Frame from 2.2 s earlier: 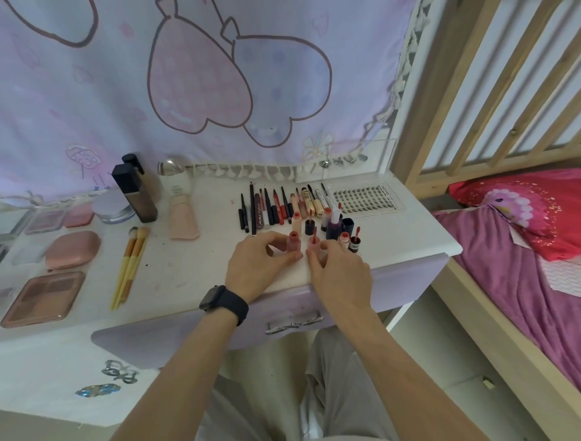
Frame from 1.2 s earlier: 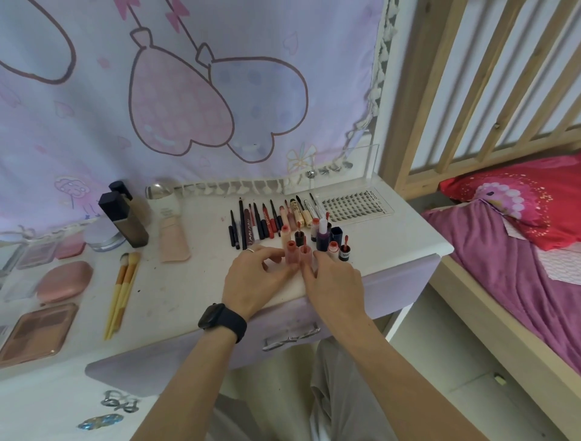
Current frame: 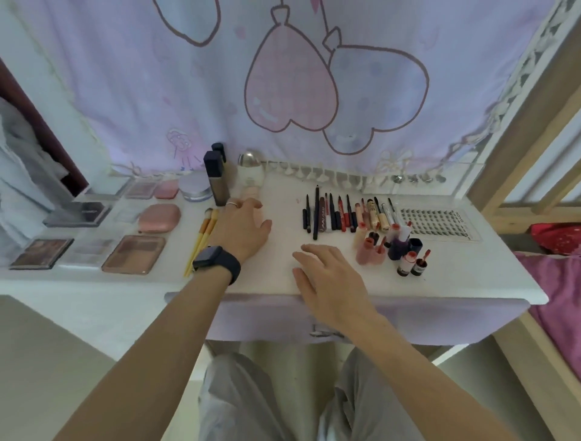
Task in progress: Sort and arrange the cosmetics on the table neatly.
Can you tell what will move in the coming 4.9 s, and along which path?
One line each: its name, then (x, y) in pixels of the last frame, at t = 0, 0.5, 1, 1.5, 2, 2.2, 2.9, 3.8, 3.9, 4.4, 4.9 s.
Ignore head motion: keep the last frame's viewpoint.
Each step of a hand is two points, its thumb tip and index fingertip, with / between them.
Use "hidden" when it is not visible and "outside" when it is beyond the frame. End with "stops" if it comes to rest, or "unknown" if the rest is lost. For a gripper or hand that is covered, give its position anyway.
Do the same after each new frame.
peach cosmetic tube: (254, 209) (256, 205) (292, 254) (301, 255) (284, 251) (279, 249) (285, 254) (240, 205) (242, 202) (248, 205) (248, 202)
small peach cap: (251, 193) (280, 211) (316, 234) (320, 247) (314, 244) (308, 244) (313, 251) (284, 209) (281, 205) (269, 188) (265, 197)
left hand: (267, 219)/(258, 205) (262, 214)/(247, 201) (297, 271)/(289, 236) (302, 267)/(293, 243) (292, 247)/(296, 244) (288, 245)/(291, 243) (297, 254)/(295, 242) (249, 208)/(243, 200) (250, 202)/(244, 194) (253, 196)/(239, 191) (254, 208)/(245, 201)
right hand: (301, 270)/(300, 255) (291, 270)/(290, 252) (323, 229)/(319, 225) (319, 240)/(318, 248) (315, 247)/(309, 236) (312, 239)/(305, 234) (314, 265)/(311, 245) (291, 234)/(287, 227) (286, 218)/(281, 209) (274, 187)/(269, 180) (265, 197)/(261, 191)

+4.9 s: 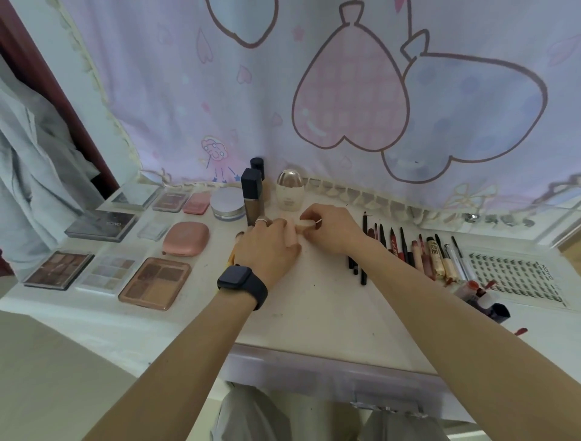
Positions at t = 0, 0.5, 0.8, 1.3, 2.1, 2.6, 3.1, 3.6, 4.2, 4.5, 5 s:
peach cosmetic tube: (289, 232) (279, 232) (275, 236) stops
white rounded bottle: (290, 196) (290, 196) (290, 196) (290, 196) (344, 288) (349, 301) (340, 296) (337, 292) (324, 276) (298, 259) (276, 249)
silver dome cap: (290, 178) (290, 178) (290, 178) (290, 178) (380, 284) (379, 297) (373, 302) (371, 299) (388, 307) (347, 237) (305, 188)
left hand: (294, 239)/(284, 227) (275, 254)/(276, 228) (284, 252)/(275, 227) (283, 250)/(271, 230) (337, 305)/(337, 262) (367, 308)/(343, 294) (342, 265)/(336, 298) (334, 261)/(332, 296) (310, 248)/(321, 277) (273, 236)/(305, 248) (252, 231)/(284, 241)
right hand: (307, 226)/(302, 216) (303, 229)/(299, 219) (308, 209)/(308, 192) (290, 195)/(299, 162) (361, 279)/(369, 284) (386, 288)/(366, 297) (380, 288)/(363, 288) (369, 301)/(365, 279) (379, 296)/(375, 292) (341, 240)/(354, 229) (301, 191)/(302, 183)

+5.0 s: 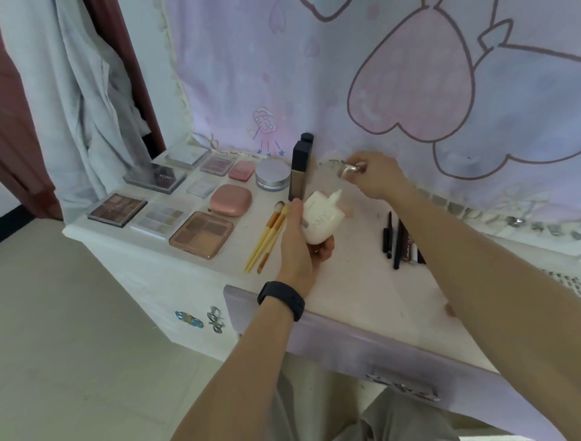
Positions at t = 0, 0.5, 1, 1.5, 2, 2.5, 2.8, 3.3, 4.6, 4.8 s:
white rounded bottle: (320, 217) (308, 213) (307, 211) (335, 194) (340, 160) (326, 172) stops
silver dome cap: (350, 169) (346, 184) (346, 191) stops
beige foundation bottle: hidden hidden hidden hidden hidden hidden hidden (311, 165) (355, 243) (357, 250)
round black cap with applicator: (307, 139) (307, 139) (307, 139) (307, 139) (307, 139) (307, 139) (307, 139) (311, 141) (399, 240) (405, 254)
left hand: (299, 198)/(330, 211) (289, 199)/(319, 211) (289, 200)/(318, 208) (316, 207)/(330, 207) (335, 259)/(336, 249) (332, 258)/(337, 247) (331, 259)/(336, 246) (331, 258)/(337, 246) (369, 262)/(352, 227) (369, 269)/(354, 231)
right hand: (345, 171)/(346, 165) (344, 193)/(340, 183) (344, 185)/(330, 170) (337, 188)/(336, 179) (333, 165)/(339, 154) (322, 174)/(329, 157) (322, 164)/(324, 139) (310, 154)/(307, 140) (420, 231)/(400, 230) (426, 224)/(401, 254)

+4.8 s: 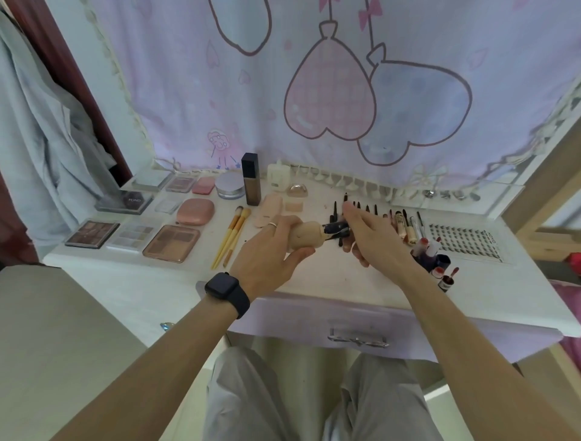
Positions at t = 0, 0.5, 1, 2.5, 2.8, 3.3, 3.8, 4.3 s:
beige foundation bottle: (305, 235) (298, 237) (294, 235) (278, 244) (275, 243) (269, 230) (253, 224) (260, 227)
round black cap with applicator: (337, 230) (329, 231) (325, 225) (307, 228) (304, 224) (319, 205) (328, 210) (300, 222)
left hand: (311, 246)/(296, 219) (288, 218)/(288, 242) (284, 217)/(289, 237) (273, 226)/(282, 240) (269, 225)/(280, 235) (266, 224)/(275, 223) (258, 229)/(256, 214) (266, 238)/(266, 218)
right hand: (344, 203)/(335, 231) (332, 226)/(326, 226) (331, 219)/(328, 211) (306, 213)/(309, 219) (312, 220)/(308, 215) (329, 200)/(319, 197) (333, 209)/(322, 212) (296, 231)/(301, 222)

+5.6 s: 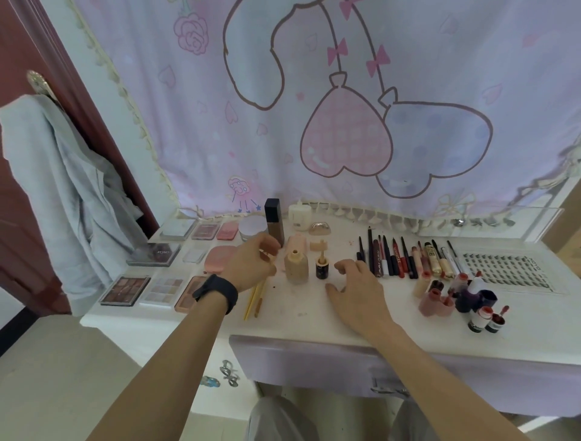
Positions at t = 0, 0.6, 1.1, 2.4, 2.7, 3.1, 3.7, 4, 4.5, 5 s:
brown square foundation bottle: (276, 232) (278, 236) (262, 222) (331, 306) (330, 292) (283, 276) (290, 296) stops
square black cap: (273, 210) (273, 210) (247, 195) (364, 291) (367, 272) (382, 252) (329, 293) (329, 290) (323, 297) (321, 301)
left hand: (277, 268)/(279, 248) (287, 216)/(267, 208) (255, 195)/(244, 197) (358, 318)/(334, 311) (356, 303)/(336, 300) (295, 272)/(296, 268) (300, 301)/(292, 293) (294, 297)/(289, 288) (301, 300)/(282, 280) (303, 305)/(283, 286)
right hand: (328, 283)/(334, 264) (338, 306)/(340, 295) (339, 304)/(340, 297) (344, 272)/(362, 296) (352, 251)/(372, 272) (382, 248)/(376, 247) (324, 293)/(331, 287) (326, 298)/(330, 282) (320, 310)/(328, 293) (320, 314)/(326, 290)

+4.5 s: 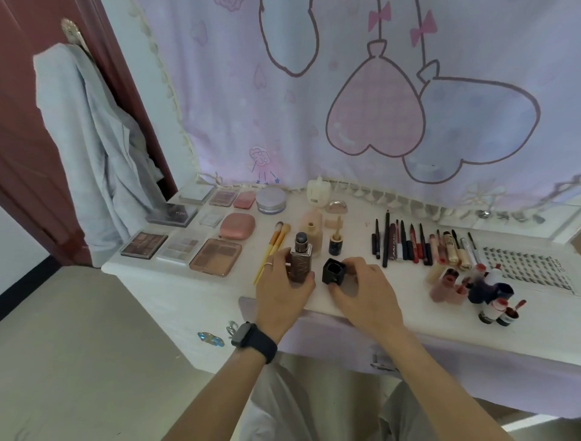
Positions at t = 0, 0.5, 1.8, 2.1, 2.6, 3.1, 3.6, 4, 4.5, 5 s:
round lavender powder jar: (271, 200) (271, 200) (275, 199) (268, 184) (315, 236) (415, 316) (403, 300) (409, 303) (409, 306) (388, 299)
left hand: (312, 272)/(295, 251) (314, 278)/(295, 258) (285, 205)/(268, 190) (285, 183)/(265, 173) (324, 244)/(301, 201) (435, 337)/(407, 279) (402, 295)/(403, 288) (401, 292)/(410, 297) (393, 276)/(420, 300) (362, 269)/(398, 286)
right hand: (330, 284)/(339, 269) (329, 288)/(337, 266) (336, 293)/(349, 270) (337, 294)/(348, 271) (388, 269)/(378, 266) (420, 288)/(395, 295) (415, 289)/(400, 305) (415, 295)/(403, 304) (405, 298)/(402, 268) (388, 325)/(380, 269)

